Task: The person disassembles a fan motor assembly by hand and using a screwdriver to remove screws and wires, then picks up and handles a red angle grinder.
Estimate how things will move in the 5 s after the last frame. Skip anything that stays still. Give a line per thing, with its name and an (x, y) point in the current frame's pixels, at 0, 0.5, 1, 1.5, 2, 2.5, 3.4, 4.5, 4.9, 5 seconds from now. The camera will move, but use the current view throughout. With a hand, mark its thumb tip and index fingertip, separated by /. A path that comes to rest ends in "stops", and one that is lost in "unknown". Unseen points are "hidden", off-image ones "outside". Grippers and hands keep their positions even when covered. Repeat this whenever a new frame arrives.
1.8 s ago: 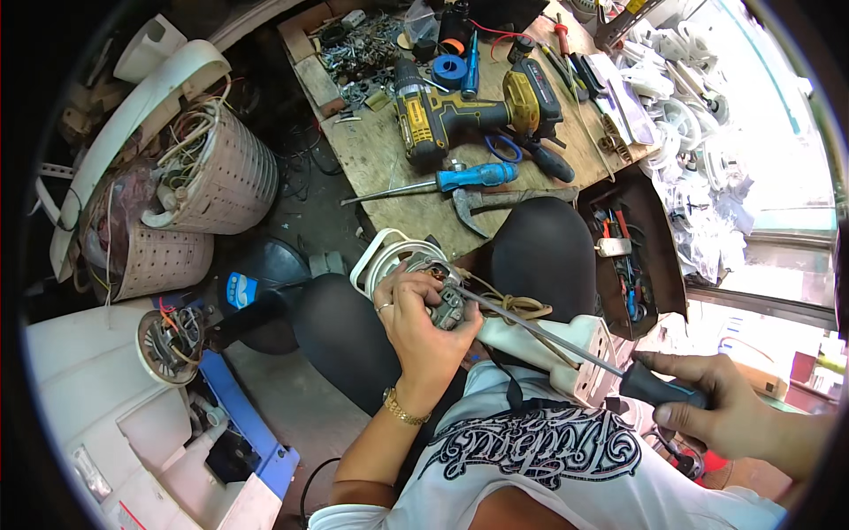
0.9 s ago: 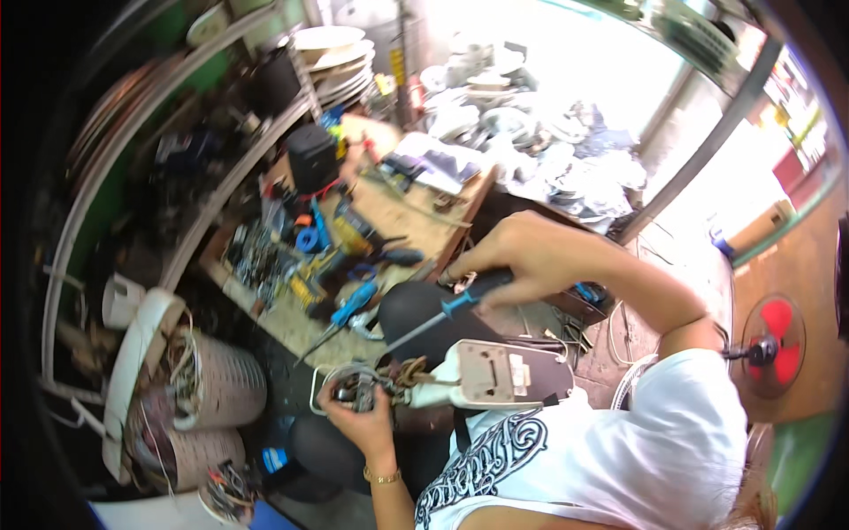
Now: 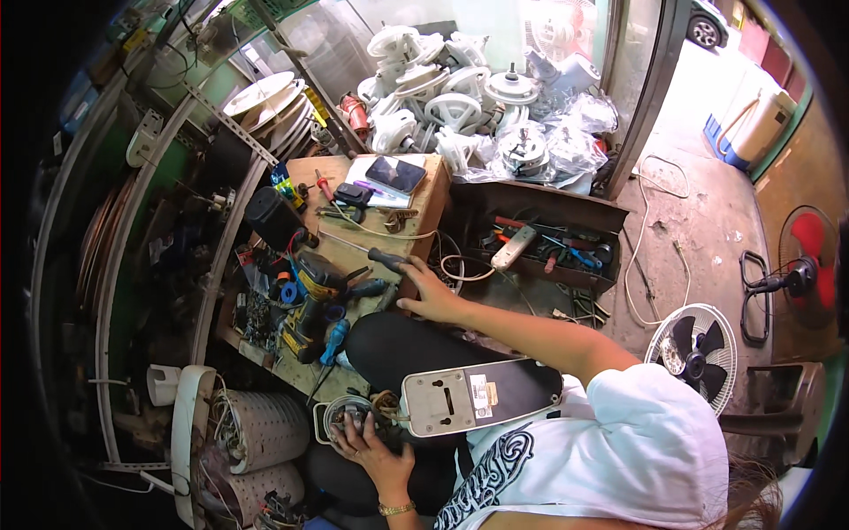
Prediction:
white wall fan base with exposed motor: (411, 409) (415, 406) (409, 411) (416, 415) (419, 411) (419, 411) (419, 411) (305, 357) (311, 332) (312, 323)
screwdriver with bright blue handle: (328, 356) (328, 356) (328, 356) (327, 360) (322, 347) (388, 331) (413, 323) (360, 289) (352, 285) (343, 282)
left hand: (396, 440)/(366, 417) (373, 426)/(316, 420) (367, 432)/(340, 423) (371, 435)/(336, 422) (287, 449)/(270, 444) (270, 402)/(257, 388) (287, 414)/(266, 405) (211, 319)/(208, 326) (238, 281)/(231, 286) (245, 278)/(237, 282)
right hand: (399, 308)/(394, 269) (516, 425)/(468, 358) (484, 427)/(444, 367) (356, 370)/(339, 359) (325, 358)/(327, 354) (396, 334)/(394, 338) (432, 386)/(410, 359) (333, 340)/(345, 309) (340, 321)/(348, 293) (334, 316)/(340, 284)

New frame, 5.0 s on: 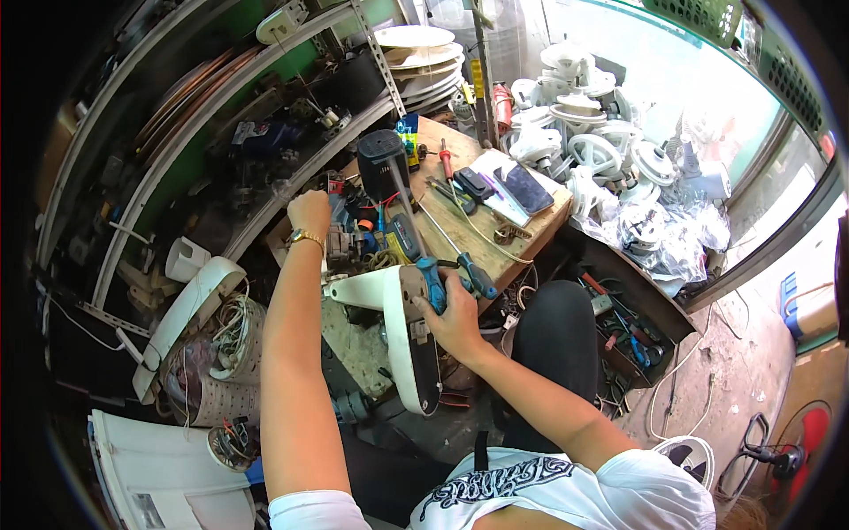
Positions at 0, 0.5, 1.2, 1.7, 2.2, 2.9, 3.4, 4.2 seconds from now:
white wall fan base with exposed motor: (378, 290) (349, 281) (374, 282) stops
screwdriver with bright blue handle: (427, 265) (371, 253) (355, 292) (354, 300) (345, 313) (339, 329) (346, 325) (356, 331)
red angle grinder with cord: (501, 106) (501, 106) (501, 106) (501, 106) (501, 106) hidden hidden (513, 70)
left hand: (326, 208)/(316, 208) (373, 260)/(379, 241) (358, 295)/(373, 285) (356, 300)/(373, 292) (347, 308)/(364, 301) (346, 323)/(359, 323) (348, 321)/(366, 322) (365, 329)/(374, 329)
right hand: (413, 301)/(434, 273) (395, 276)/(396, 245) (506, 202)/(525, 163) (507, 197)/(529, 159) (495, 101)/(508, 94) (499, 120)/(508, 124) (503, 109)/(518, 107) (510, 67)/(514, 67)

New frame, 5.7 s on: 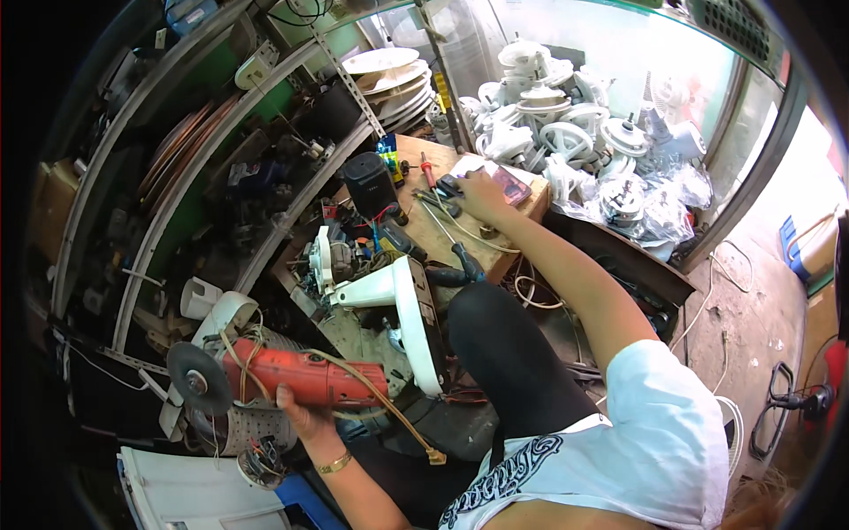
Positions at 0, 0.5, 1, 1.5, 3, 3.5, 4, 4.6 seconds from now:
screwdriver with bright blue handle: hidden hidden hidden (410, 344) (233, 378) (258, 396) (343, 402) (384, 376)
red angle grinder with cord: (292, 378) (309, 384) (321, 382) (487, 341) (384, 384) (396, 399) (410, 384) (527, 323)
small black case: (450, 185) (437, 170) (441, 177) stops
left hand: (275, 390)/(288, 359) (313, 397)/(301, 366) (331, 381)/(311, 359) (491, 371)/(448, 349) (365, 406)/(348, 362) (377, 406)/(356, 366) (383, 393)/(380, 348) (451, 368)/(433, 340)
right hand: (449, 208)/(451, 192) (447, 181)/(442, 173) (428, 225)/(423, 218) (495, 346)/(480, 324) (445, 326)/(435, 298) (408, 343)/(401, 328) (420, 406)/(406, 344) (584, 278)/(517, 247)

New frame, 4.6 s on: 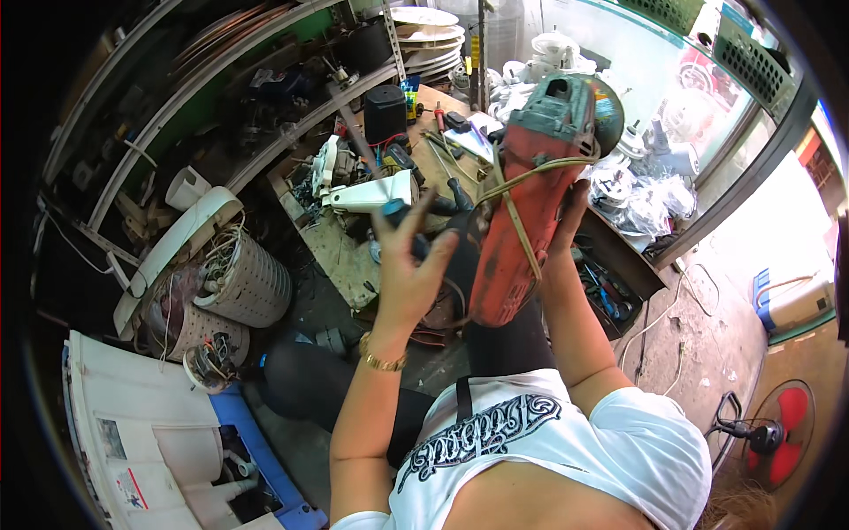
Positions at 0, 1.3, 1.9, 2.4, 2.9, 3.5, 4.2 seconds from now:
screwdriver with bright blue handle: (394, 211) (545, 107) (337, 225) (372, 271) stops
red angle grinder with cord: (528, 199) (684, 231) (620, 187) (560, 179) (487, 167) (452, 146) (507, 201)
left hand: (448, 235)/(438, 208) (582, 146)/(568, 134) (351, 235)/(339, 216) (364, 270)/(340, 261) (502, 198)/(492, 179) (462, 178)/(462, 168) (513, 233)/(508, 222)
right hand: (579, 178)/(525, 156) (710, 220)/(670, 200) (656, 170)/(619, 160) (596, 149)/(554, 145) (535, 161)/(527, 166) (609, 295)/(611, 284) (633, 303)/(644, 300)

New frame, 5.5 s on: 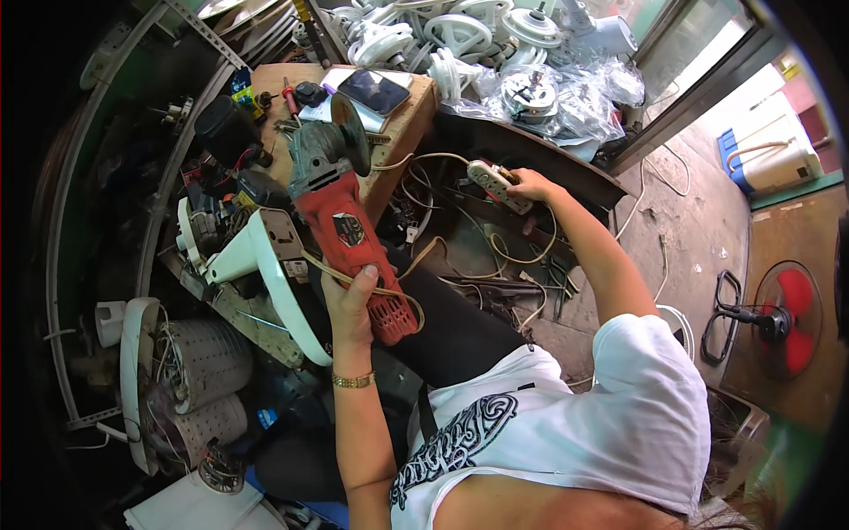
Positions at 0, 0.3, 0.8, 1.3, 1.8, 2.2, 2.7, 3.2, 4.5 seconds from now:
screwdriver with bright blue handle: (280, 327) (280, 327) (280, 327) (280, 327) (280, 327) (280, 327) (280, 327) (280, 327) (418, 197)
red angle grinder with cord: (346, 231) (356, 227) (357, 227) (359, 227) (459, 183) (555, 194) (582, 195) (543, 204) (597, 209)
white power strip: (497, 185) (492, 171) (496, 179) (484, 167) (490, 175) (495, 181) stops
left hand: (369, 268)/(365, 242) (376, 263)/(371, 240) (376, 261)/(366, 236) (386, 264)/(367, 236) (476, 247)/(425, 204) (513, 284)/(505, 268) (532, 294)/(521, 278) (526, 303)/(516, 296) (403, 238)/(394, 210)
right hand: (507, 198)/(507, 180) (503, 188)/(514, 172) (516, 186)/(518, 184) (492, 182)/(495, 184) (481, 222)/(462, 207) (548, 189)/(543, 171) (578, 183)/(577, 172) (541, 202)/(542, 193) (592, 223)/(589, 206)

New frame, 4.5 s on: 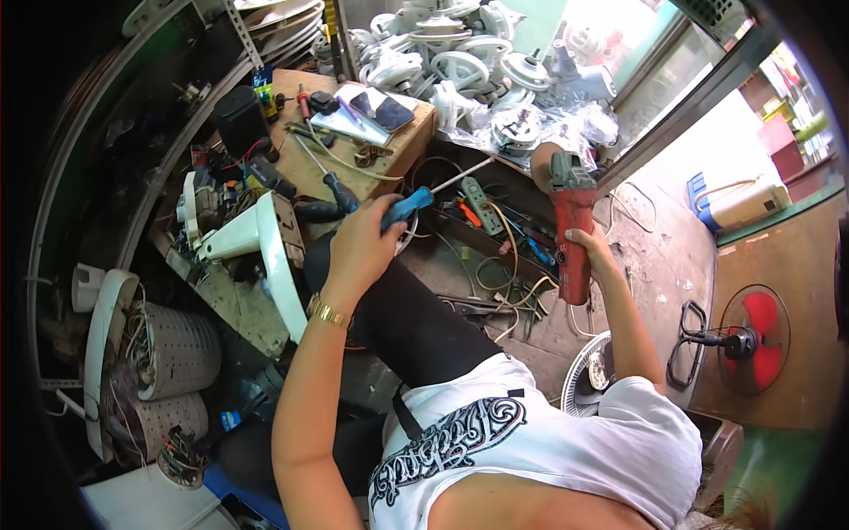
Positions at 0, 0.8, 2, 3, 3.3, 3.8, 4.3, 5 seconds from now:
screwdriver with bright blue handle: (422, 197) (445, 182) (447, 187) stops
left hand: (408, 226)/(402, 202) (431, 195)/(427, 181) (429, 199)/(425, 184) stops
right hand: (568, 235)/(566, 224) (561, 242)/(558, 231) (555, 243)/(552, 233) (555, 242)/(551, 232) (554, 244)/(552, 232) (565, 245)/(562, 234) (559, 245)/(554, 233) (555, 244)/(553, 234)

